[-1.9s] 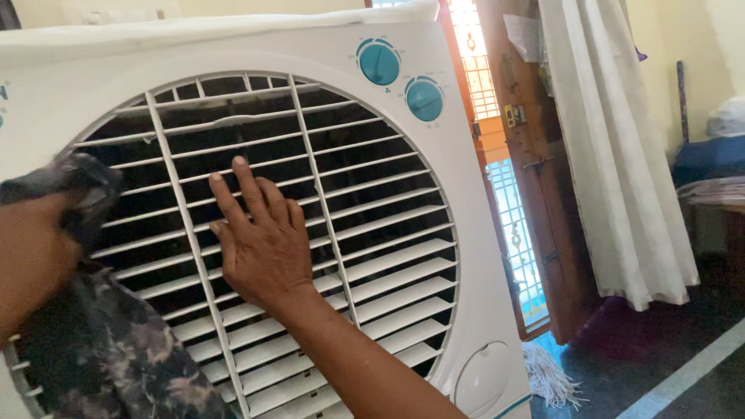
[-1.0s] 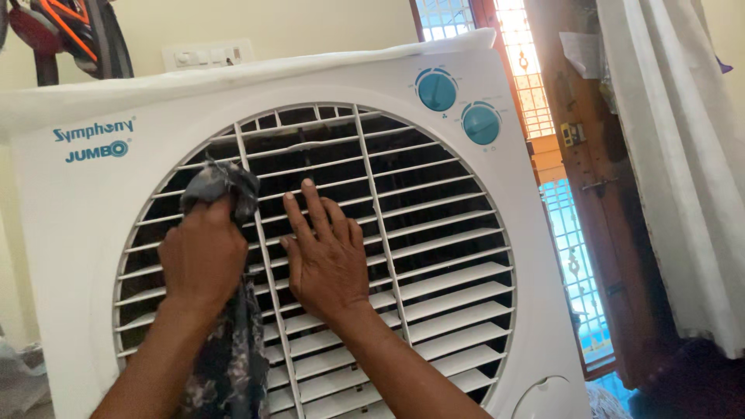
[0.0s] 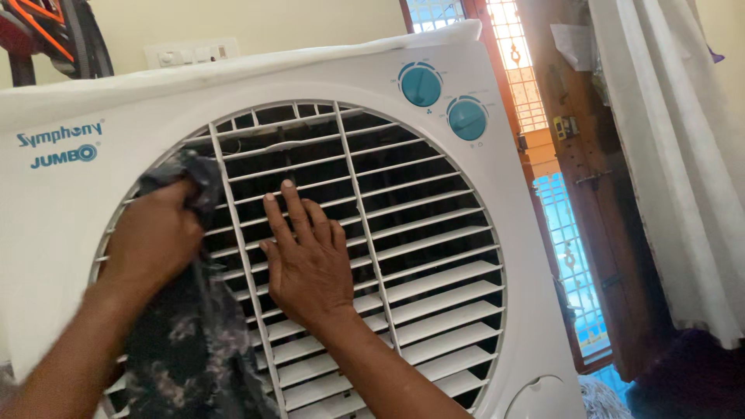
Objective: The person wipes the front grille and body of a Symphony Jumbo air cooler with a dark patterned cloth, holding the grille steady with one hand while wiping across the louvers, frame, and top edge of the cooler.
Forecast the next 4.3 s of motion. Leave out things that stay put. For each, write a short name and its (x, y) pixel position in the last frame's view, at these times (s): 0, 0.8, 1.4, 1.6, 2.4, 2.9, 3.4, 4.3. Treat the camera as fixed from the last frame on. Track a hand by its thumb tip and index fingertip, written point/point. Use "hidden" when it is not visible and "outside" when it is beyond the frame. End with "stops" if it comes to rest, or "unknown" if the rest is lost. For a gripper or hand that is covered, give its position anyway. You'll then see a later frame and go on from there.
dark patterned cloth: (192, 308) (182, 294) (204, 294) (194, 297) (301, 325) (330, 286) (302, 303) (311, 298)
left hand: (187, 209)/(195, 185) (166, 186)/(179, 168) (188, 183)/(202, 154) (158, 189)/(183, 166) (268, 224)/(282, 224) (248, 211)/(226, 168) (228, 232)/(231, 204) (250, 211)/(235, 195)
right hand: (268, 244)/(269, 196) (268, 247)/(271, 199) (266, 244)/(271, 197) (265, 246)/(271, 197) (294, 224)/(290, 198) (322, 170)/(320, 140) (257, 189)/(263, 169) (240, 192)/(247, 182)

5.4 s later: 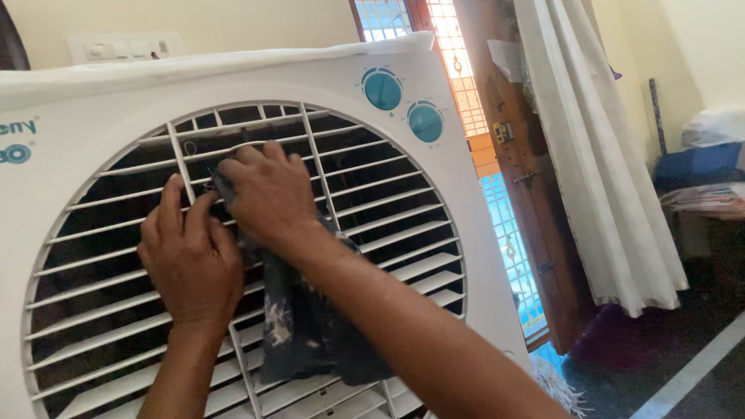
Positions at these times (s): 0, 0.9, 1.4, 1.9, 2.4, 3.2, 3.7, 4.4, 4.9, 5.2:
dark patterned cloth: (297, 303) (322, 309) (385, 285) (384, 283) (398, 293) (399, 284) (402, 277) (394, 269) (383, 264) (381, 274)
left hand: (217, 220)/(211, 196) (218, 225)/(207, 197) (297, 225)/(285, 188) (323, 230)/(309, 191) (326, 228)/(311, 181) (330, 228)/(309, 180) (302, 172)/(290, 127) (293, 184)/(260, 124) (289, 173)/(250, 119) (289, 167)/(249, 119)
right hand: (233, 187)/(228, 174) (267, 211)/(255, 193) (347, 187)/(331, 163) (344, 183)/(327, 163) (364, 176)/(348, 160) (337, 160)/(332, 142) (350, 151)/(342, 142) (348, 147)/(319, 126) (325, 138)/(332, 139) (324, 134)/(306, 127)

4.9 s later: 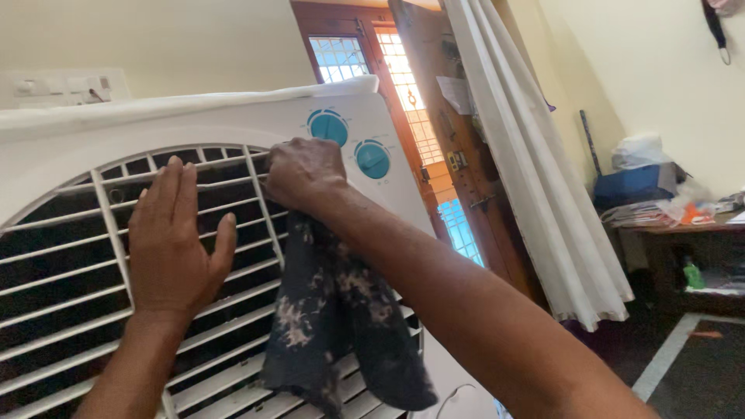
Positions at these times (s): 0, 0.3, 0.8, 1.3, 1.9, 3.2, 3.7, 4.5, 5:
dark patterned cloth: (332, 303) (329, 314) (288, 308) (281, 310) (308, 307) (356, 318) (369, 336) (362, 349) (378, 351)
left hand: (228, 219)/(186, 168) (229, 213)/(186, 167) (215, 211)/(152, 162) (199, 203)/(149, 160) (238, 213)/(207, 160) (288, 235)/(257, 178) (289, 237)/(256, 180) (282, 244)/(247, 183) (274, 241)/(244, 184)
right hand: (269, 181)/(277, 181) (266, 179)/(249, 171) (208, 179)/(176, 139) (186, 177)/(161, 151) (301, 191)/(280, 169) (307, 197)/(280, 170) (329, 218)/(304, 188) (300, 214)/(286, 204) (325, 207)/(314, 197)

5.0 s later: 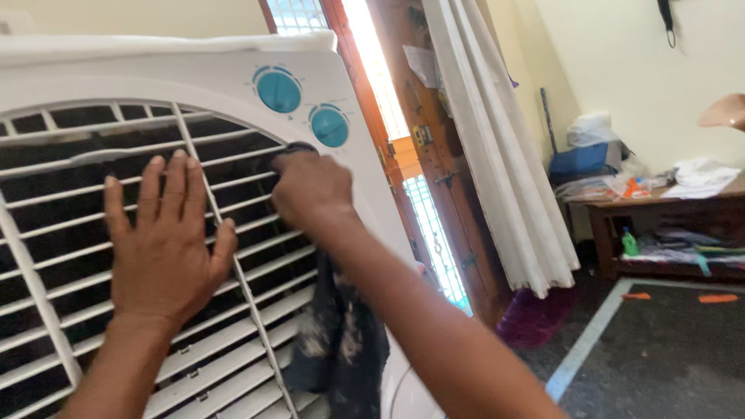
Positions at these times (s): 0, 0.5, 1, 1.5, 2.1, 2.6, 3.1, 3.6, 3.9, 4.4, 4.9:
dark patterned cloth: (338, 326) (334, 321) (315, 370) (320, 355) (344, 338) (342, 348) (328, 390) (379, 328) (349, 338) (374, 357) (285, 393)
left hand: (227, 221)/(191, 161) (223, 222)/(195, 165) (218, 214)/(190, 155) (197, 215)/(182, 157) (202, 214)/(182, 162) (200, 217)/(180, 163) (194, 213)/(180, 163) (235, 244)/(223, 185) (228, 246)/(223, 187) (236, 261)/(218, 191) (204, 243)/(204, 190)
right hand: (281, 186)/(271, 175) (273, 200)/(262, 170) (243, 234)/(236, 192) (223, 211)/(210, 197) (264, 211)/(251, 187) (281, 213)/(265, 175) (245, 267)/(219, 209) (275, 224)/(275, 209) (314, 222)/(307, 199) (333, 232)/(315, 180) (248, 270)/(229, 237)

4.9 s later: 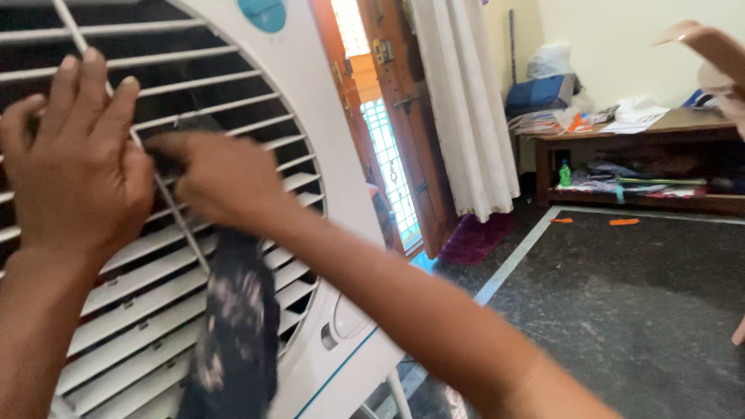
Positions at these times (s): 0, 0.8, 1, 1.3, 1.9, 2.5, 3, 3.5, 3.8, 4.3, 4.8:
dark patterned cloth: (236, 297) (322, 277) (288, 289) (312, 289) (316, 305) (320, 295) (311, 300) (323, 307) (341, 276) (327, 331) (304, 320)
left hand: (129, 145)/(122, 84) (138, 144)/(119, 79) (136, 151)/(120, 88) (142, 153)/(122, 93) (185, 186)/(143, 100) (177, 164)/(151, 103) (185, 165)/(149, 101) (170, 165)/(152, 107) (188, 191)/(158, 111) (189, 205)/(165, 131) (162, 194)/(157, 137)
right hand: (187, 181)/(161, 146) (245, 147)/(255, 135) (204, 159)/(179, 123) (220, 162)/(205, 118) (236, 200)/(176, 154) (255, 181)/(222, 147) (212, 197)/(199, 178) (239, 196)/(199, 160) (274, 174)/(264, 143) (286, 210)/(278, 146) (285, 177)/(262, 147)

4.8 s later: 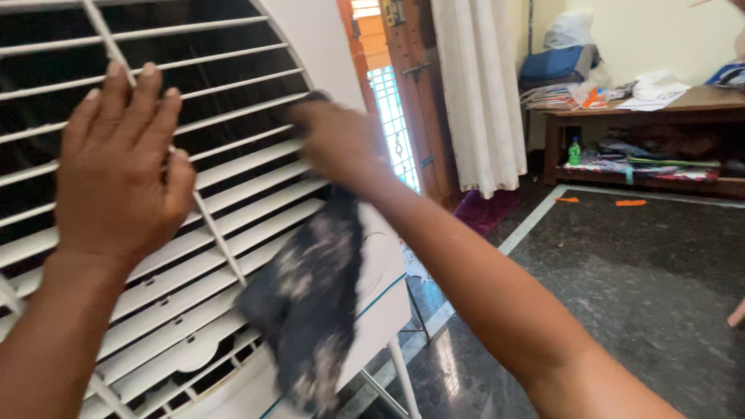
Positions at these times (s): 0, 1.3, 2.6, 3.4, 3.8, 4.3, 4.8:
dark patterned cloth: (312, 279) (344, 308) (324, 341) (327, 342) (345, 323) (349, 339) (378, 320)
left hand: (176, 149)/(170, 90) (180, 142)/(178, 89) (208, 194)/(196, 124) (209, 215)/(184, 141) (211, 215)/(188, 143) (207, 212)/(187, 145) (242, 216)/(204, 154)
right hand: (295, 139)/(272, 107) (239, 207)/(198, 162) (250, 234)/(230, 194) (296, 252)/(278, 194) (298, 219)/(282, 180) (309, 236)/(285, 183) (332, 209)/(308, 167)

